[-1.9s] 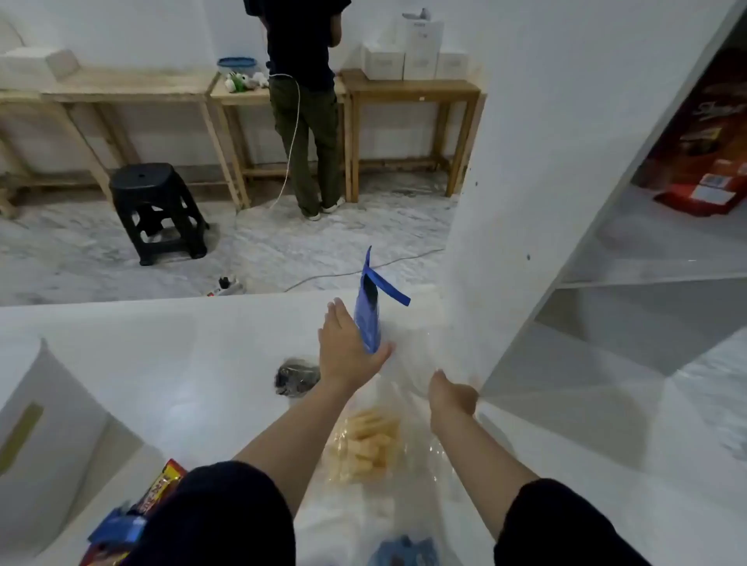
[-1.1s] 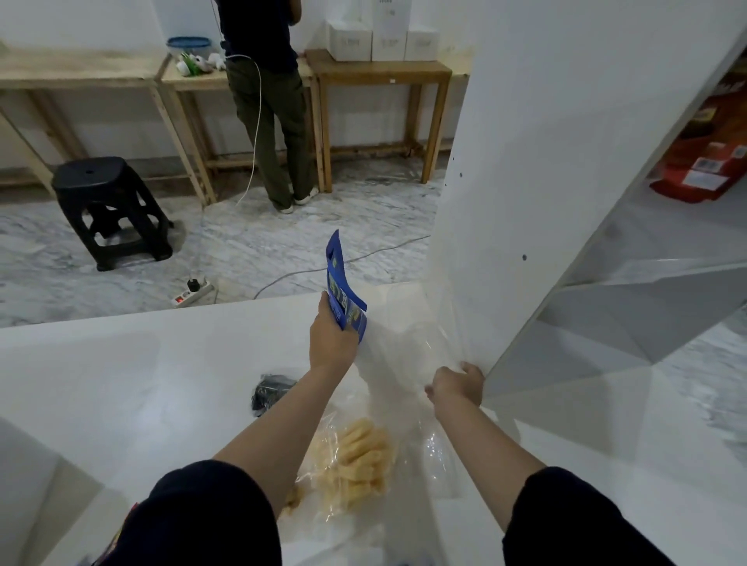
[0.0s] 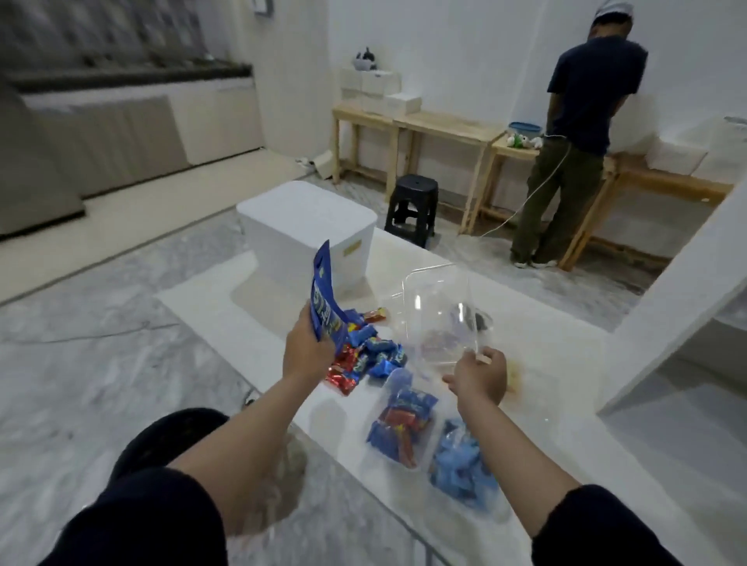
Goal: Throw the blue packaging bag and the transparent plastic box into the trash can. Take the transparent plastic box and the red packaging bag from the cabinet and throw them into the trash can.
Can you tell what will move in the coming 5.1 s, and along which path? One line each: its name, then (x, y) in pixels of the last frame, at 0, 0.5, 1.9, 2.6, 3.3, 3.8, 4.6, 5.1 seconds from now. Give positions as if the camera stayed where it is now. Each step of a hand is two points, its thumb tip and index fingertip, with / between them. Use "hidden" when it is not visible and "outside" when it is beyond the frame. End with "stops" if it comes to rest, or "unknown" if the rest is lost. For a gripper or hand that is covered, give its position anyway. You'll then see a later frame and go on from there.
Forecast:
blue packaging bag: (326, 303) (81, 430) (130, 441) hidden hidden hidden hidden hidden
small transparent plastic box: (440, 317) (192, 393) hidden hidden hidden hidden hidden hidden
left hand: (329, 323)/(321, 304) (67, 451)/(74, 460) (133, 443)/(119, 441) (324, 400)/(323, 380) outside outside/(740, 291) outside outside
right hand: (471, 351)/(474, 349) (228, 408)/(233, 405) (179, 419)/(196, 408) (415, 434)/(444, 418) outside outside outside outside

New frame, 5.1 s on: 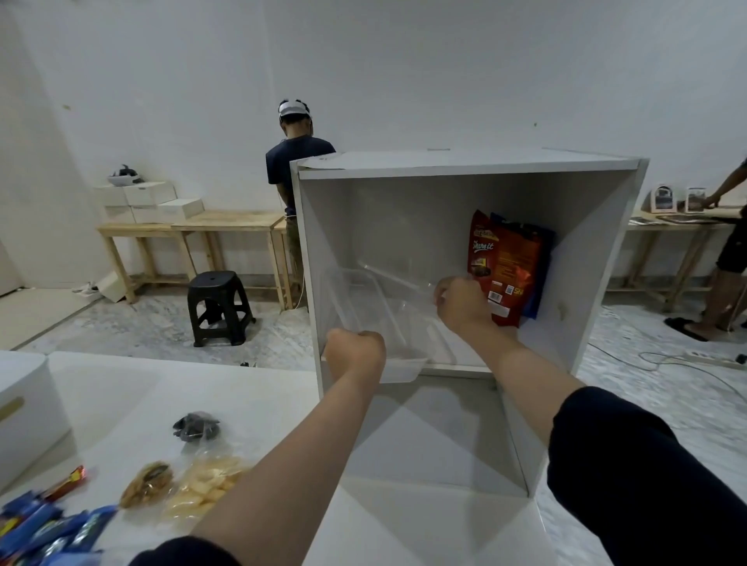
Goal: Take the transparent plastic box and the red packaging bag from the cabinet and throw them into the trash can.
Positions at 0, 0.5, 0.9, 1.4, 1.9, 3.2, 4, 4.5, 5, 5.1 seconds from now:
transparent plastic box with lid: (377, 322) (388, 312) (387, 316) (388, 308) (391, 313) (395, 315) (21, 472) outside outside outside
red packaging bag bunched with a blue one: (505, 268) (505, 268) (505, 268) (505, 268) (499, 259) (484, 273) (149, 419) outside outside outside
left hand: (361, 339)/(354, 337) (376, 309)/(376, 330) (403, 310)/(386, 326) (422, 323)/(386, 323) (417, 322)/(385, 324) (401, 349)/(383, 344) outside outside outside outside
right hand: (449, 300)/(438, 301) (425, 316)/(420, 311) (434, 314)/(431, 305) (455, 292)/(457, 275) (491, 275)/(543, 262) (498, 277)/(501, 272) (116, 440)/(143, 417) outside outside outside

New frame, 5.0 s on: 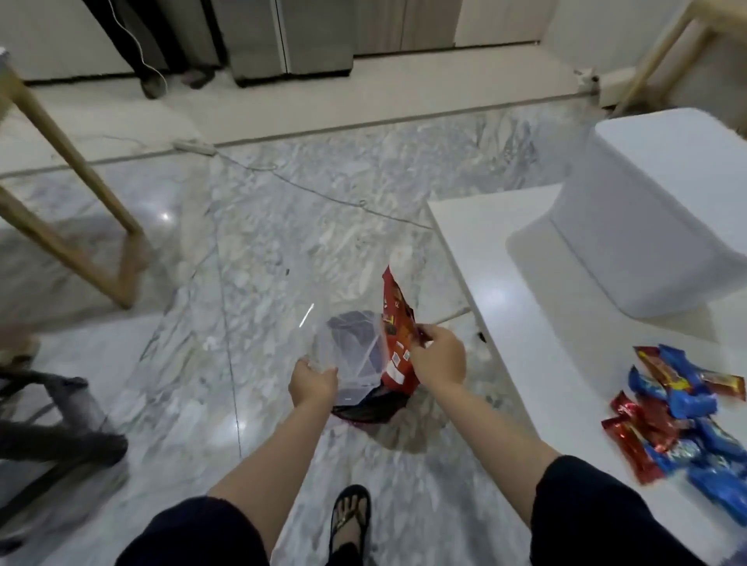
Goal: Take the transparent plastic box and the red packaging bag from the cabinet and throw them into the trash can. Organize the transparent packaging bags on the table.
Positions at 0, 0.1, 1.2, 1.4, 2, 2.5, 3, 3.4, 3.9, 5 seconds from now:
red packaging bag bunched with a blue one: (399, 335) (389, 335) (383, 367) (383, 367) hidden hidden hidden hidden hidden hidden
left hand: (335, 364)/(312, 360) (334, 361)/(312, 357) (406, 295)/(403, 307) (448, 270)/(443, 279) outside outside outside outside outside outside
right hand: (413, 332)/(411, 326) (399, 333)/(397, 331) (427, 302)/(437, 291) (486, 291)/(495, 278) outside outside outside outside outside outside

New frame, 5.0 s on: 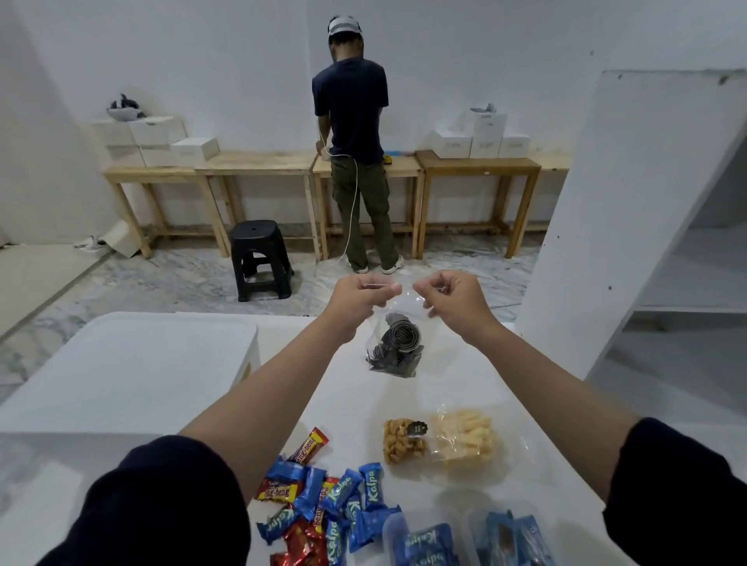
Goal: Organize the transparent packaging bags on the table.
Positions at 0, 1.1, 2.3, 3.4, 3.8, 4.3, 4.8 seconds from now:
clear bag of dark snacks: (396, 342) (381, 341) (382, 345) (371, 341) (369, 340) (374, 345) (375, 348)
left hand: (401, 288)/(398, 290) (392, 284)/(393, 288) (380, 292)/(384, 289) (364, 279)/(366, 283) (374, 283)/(374, 287) (375, 284)/(372, 288) (381, 290)/(379, 289)
right hand: (414, 283)/(420, 291) (401, 286)/(402, 291) (401, 289)/(401, 294) (380, 283)/(381, 289) (378, 286)/(380, 291) (383, 288)/(385, 292) (388, 292)/(389, 296)

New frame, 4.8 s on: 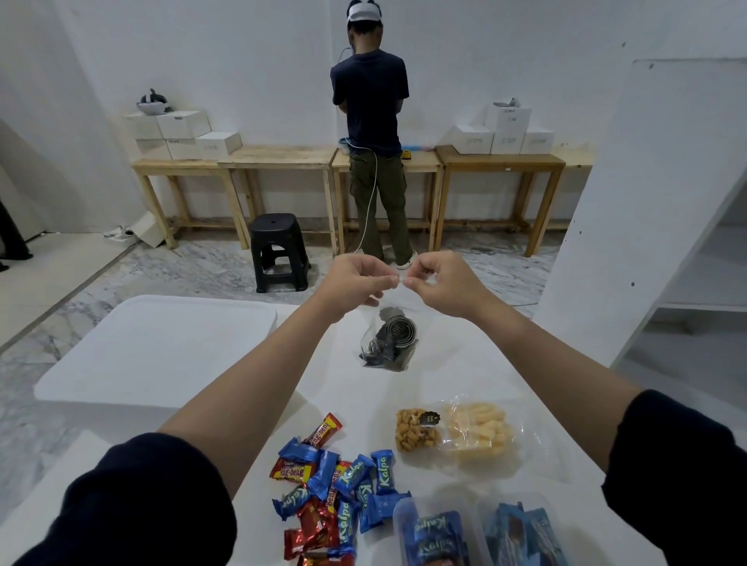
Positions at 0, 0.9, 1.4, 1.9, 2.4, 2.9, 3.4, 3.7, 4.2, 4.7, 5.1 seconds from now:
clear bag of dark snacks: (390, 335) (398, 336) (397, 336) (379, 352) (392, 391) (385, 388) (385, 371) (397, 353) (414, 384) stops
clear bag of golden-brown snacks: (418, 428) (418, 428) (418, 428) (418, 428) (418, 428) (418, 428) (418, 428) (418, 428) (418, 428) (418, 428) (435, 429)
left hand: (397, 278)/(396, 277) (399, 282)/(392, 287) (384, 280)/(380, 281) (386, 294)/(382, 291) (402, 341)/(402, 350) (394, 356)/(396, 356) (392, 334)/(392, 338) (394, 325)/(370, 307) (412, 373)/(404, 353) (448, 394)/(443, 382) (453, 445)/(438, 391)
right hand: (404, 280)/(405, 284) (412, 285)/(427, 290) (419, 283)/(428, 291) (404, 303)/(407, 310) (399, 354)/(410, 356) (405, 354)/(410, 360) (395, 354)/(402, 341) (420, 325)/(416, 323) (457, 362)/(458, 358) (476, 398)/(480, 405) (450, 409)/(459, 406)

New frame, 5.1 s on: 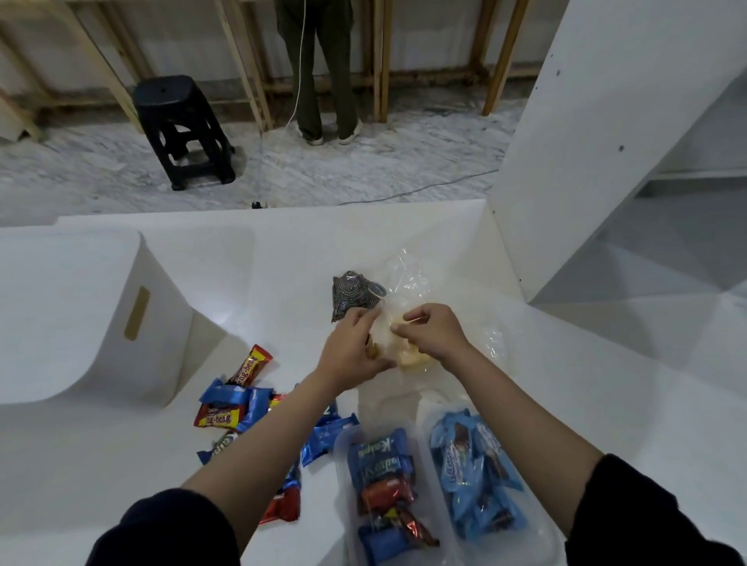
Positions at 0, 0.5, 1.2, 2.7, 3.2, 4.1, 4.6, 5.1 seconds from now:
clear bag of golden-brown snacks: (377, 348) (339, 320) (310, 293) (301, 289) (295, 286) (289, 288) (278, 282) (283, 284)
left hand: (397, 364)/(378, 305) (314, 270)/(314, 276) (286, 221)/(288, 230) (283, 215)/(282, 221) (277, 213)/(267, 219) (278, 197)/(278, 204) (264, 197)/(258, 210) (273, 197)/(265, 206)
right hand: (391, 328)/(402, 322) (356, 263)/(352, 255) (309, 230)/(305, 206) (304, 218)/(316, 203) (297, 216)/(321, 196) (301, 201)/(307, 193) (300, 200)/(326, 182) (298, 187)/(347, 160)

